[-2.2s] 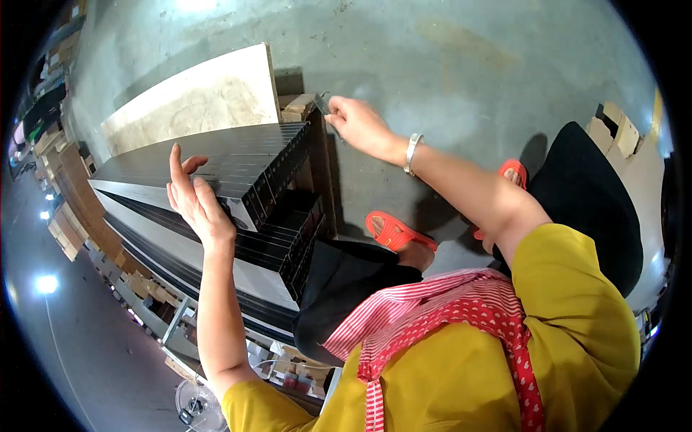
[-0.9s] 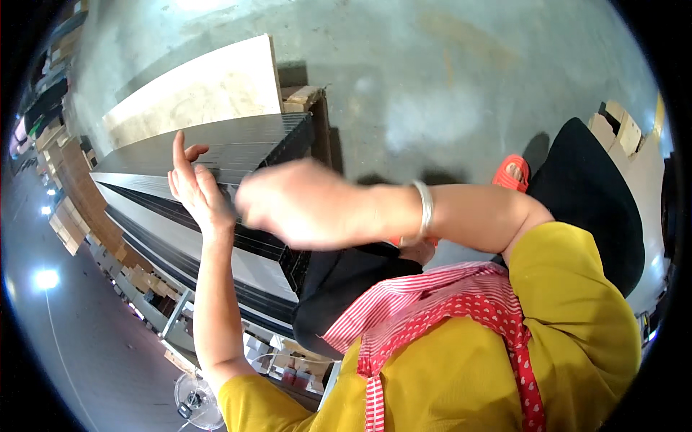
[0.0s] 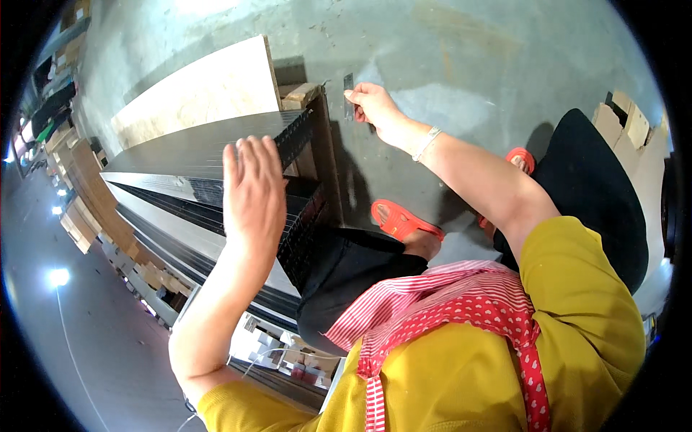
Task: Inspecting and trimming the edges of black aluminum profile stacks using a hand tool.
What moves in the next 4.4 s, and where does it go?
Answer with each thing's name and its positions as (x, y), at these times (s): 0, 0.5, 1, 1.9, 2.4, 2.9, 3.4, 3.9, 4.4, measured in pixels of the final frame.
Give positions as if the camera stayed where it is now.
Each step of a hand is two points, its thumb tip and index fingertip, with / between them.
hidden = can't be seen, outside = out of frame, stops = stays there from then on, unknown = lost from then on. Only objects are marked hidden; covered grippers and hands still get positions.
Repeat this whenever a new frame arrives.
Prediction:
small flat metal scraper blade: (348, 97) (356, 93) (325, 116) (250, 164) (219, 218) (321, 124) (330, 144) (328, 136) (319, 117)
bundle of long black profiles: (216, 153) (216, 153) (203, 165) (200, 165) (192, 166) (190, 168) (204, 172) (194, 181) (190, 172)
left hand: (279, 178)/(263, 139) (346, 193)/(346, 186) (264, 168)/(258, 149) (200, 179)/(205, 162) (197, 177)/(202, 160) (273, 164)/(260, 151) (194, 177)/(188, 148) (213, 182)/(195, 145) (225, 184)/(210, 145)
right hand: (344, 93)/(351, 101) (352, 91)/(358, 97) (320, 115)/(333, 116) (275, 153)/(282, 149) (247, 213)/(250, 204) (314, 119)/(323, 125) (326, 145)/(335, 144) (325, 129)/(326, 130) (317, 109)/(318, 112)

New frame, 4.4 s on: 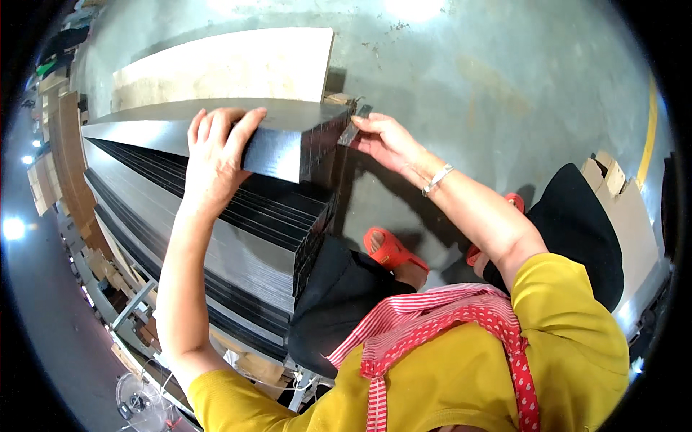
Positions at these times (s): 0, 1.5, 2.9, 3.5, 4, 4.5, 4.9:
small flat metal scraper blade: (355, 125) (372, 171) hidden hidden (377, 143) (335, 134) (328, 120)
bundle of long black profiles: (222, 127) (183, 107) outside outside outside (365, 91) (365, 89)
left hand: (246, 161)/(261, 105) (277, 83)/(270, 48) unknown
right hand: (356, 117)/(355, 121) (367, 167)/(367, 171) unknown

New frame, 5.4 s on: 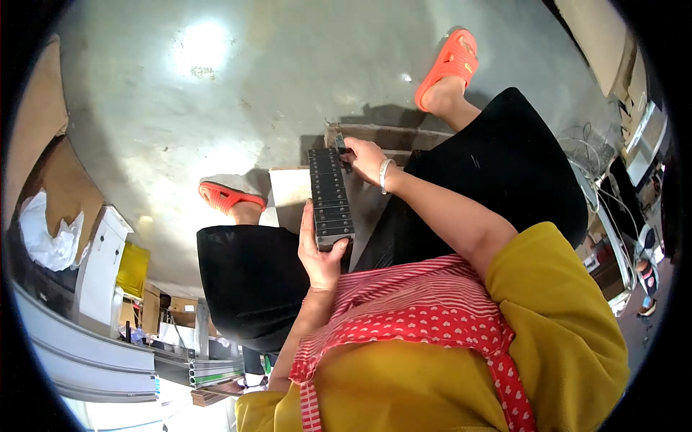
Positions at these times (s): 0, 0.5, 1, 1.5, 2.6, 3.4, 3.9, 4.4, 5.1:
small flat metal scraper blade: (343, 151) (331, 144) (343, 138) (348, 151) (339, 185) (340, 212) (341, 234) (349, 211) (351, 141)
bundle of long black profiles: (332, 203) (340, 218) (335, 222) (332, 225) (339, 233) (339, 233) (338, 235) (342, 231) (342, 228)
left hand: (349, 237)/(307, 207) (343, 230)/(301, 201) (339, 223)/(303, 197) (342, 225)/(306, 198) (340, 222)/(302, 196) (334, 217)/(300, 193) (337, 220)/(300, 195) stops
right hand: (345, 156)/(345, 151) (337, 150)/(338, 146) (346, 146)/(349, 144) (353, 159)/(355, 154) (353, 188)/(352, 184) (351, 214)/(357, 211) (355, 230)/(359, 224) (352, 216)/(359, 217) (352, 151)/(350, 150)

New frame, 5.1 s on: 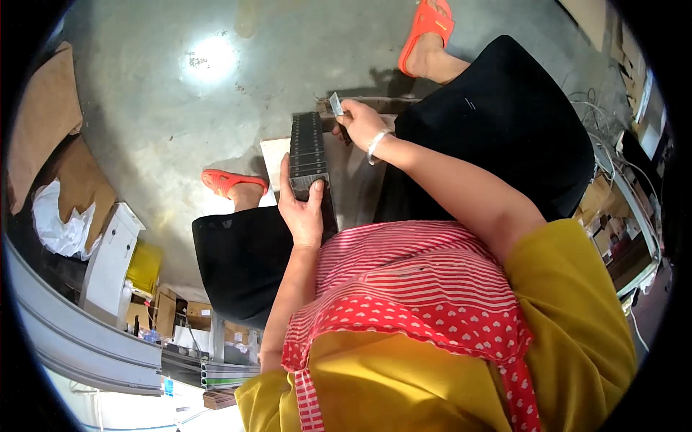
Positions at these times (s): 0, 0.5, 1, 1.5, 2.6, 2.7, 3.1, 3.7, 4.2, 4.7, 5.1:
small flat metal scraper blade: (337, 109) (321, 110) (323, 121) (330, 113) (325, 136) (321, 158) (319, 151) (326, 160) (329, 164) (331, 102) (326, 108)
right hand: (339, 118)/(338, 119) (331, 116)/(331, 114) (333, 119)/(333, 117) (330, 123)/(335, 120) (334, 147)/(336, 143) (331, 161)/(332, 158) (335, 161)/(335, 158) (328, 163)/(334, 167) (331, 161)/(334, 167) (334, 106)/(336, 109) (332, 113)/(330, 109)

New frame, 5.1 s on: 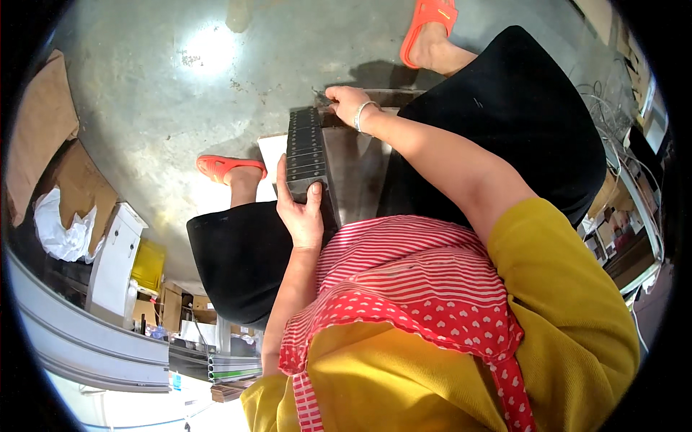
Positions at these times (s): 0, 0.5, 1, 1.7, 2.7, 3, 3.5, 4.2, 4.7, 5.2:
small flat metal scraper blade: (325, 102) (321, 119) (328, 120) (332, 166) (322, 100) (289, 103) (290, 128) (296, 136) (296, 129) (292, 112)
bundle of long black profiles: (308, 162) (308, 164) (309, 163) (307, 164) (312, 160) (281, 171) (271, 175) stops
left hand: (322, 179)/(283, 157) (317, 175)/(282, 155) (310, 171)/(279, 149) (316, 174)/(280, 153) (327, 180)/(287, 157) (296, 186)/(260, 165) (274, 191)/(248, 171) (277, 192)/(251, 172) stops
right hand: (331, 106)/(330, 102) (326, 124)/(326, 119) (332, 134)/(339, 129) (331, 169)/(343, 171) (316, 103)/(323, 106) (289, 109)/(297, 111) (288, 132)/(292, 136) (300, 142)/(309, 152) (299, 138)/(308, 148) (293, 117)/(297, 121)

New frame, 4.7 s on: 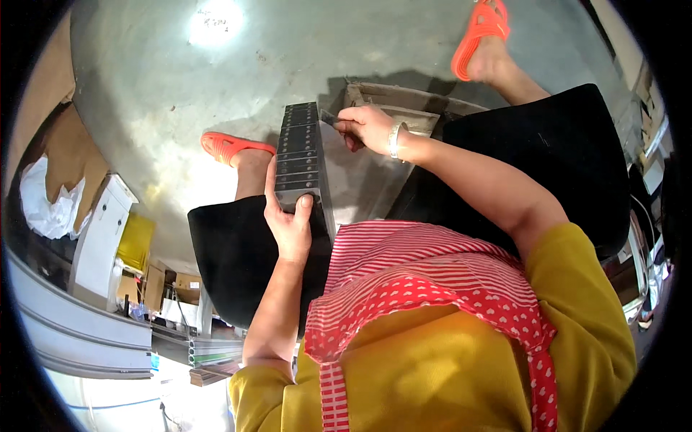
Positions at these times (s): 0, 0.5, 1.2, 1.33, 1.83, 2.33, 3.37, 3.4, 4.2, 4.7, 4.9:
small flat metal scraper blade: (332, 120) (322, 98) (315, 128) (314, 157) (326, 132) (307, 154) (324, 104) (320, 101) (317, 117) (300, 193) (399, 130)
left hand: (314, 193)/(275, 162) (313, 195)/(272, 163) (308, 195)/(270, 164) (308, 191)/(272, 163) (302, 196)/(275, 169) (297, 198)/(277, 173) (310, 202)/(270, 170) (310, 201)/(270, 170) (313, 197)/(272, 165) (305, 186)/(271, 159) (306, 181)/(268, 156)
right hand: (333, 130)/(342, 142) (323, 104)/(327, 109) (319, 141)/(327, 145) (317, 166)/(330, 171) (334, 138)/(336, 145) (314, 160)/(324, 165) (322, 106)/(324, 116) (322, 106)/(323, 116) (326, 127)/(327, 126) (325, 183)/(324, 183) (395, 133)/(408, 141)

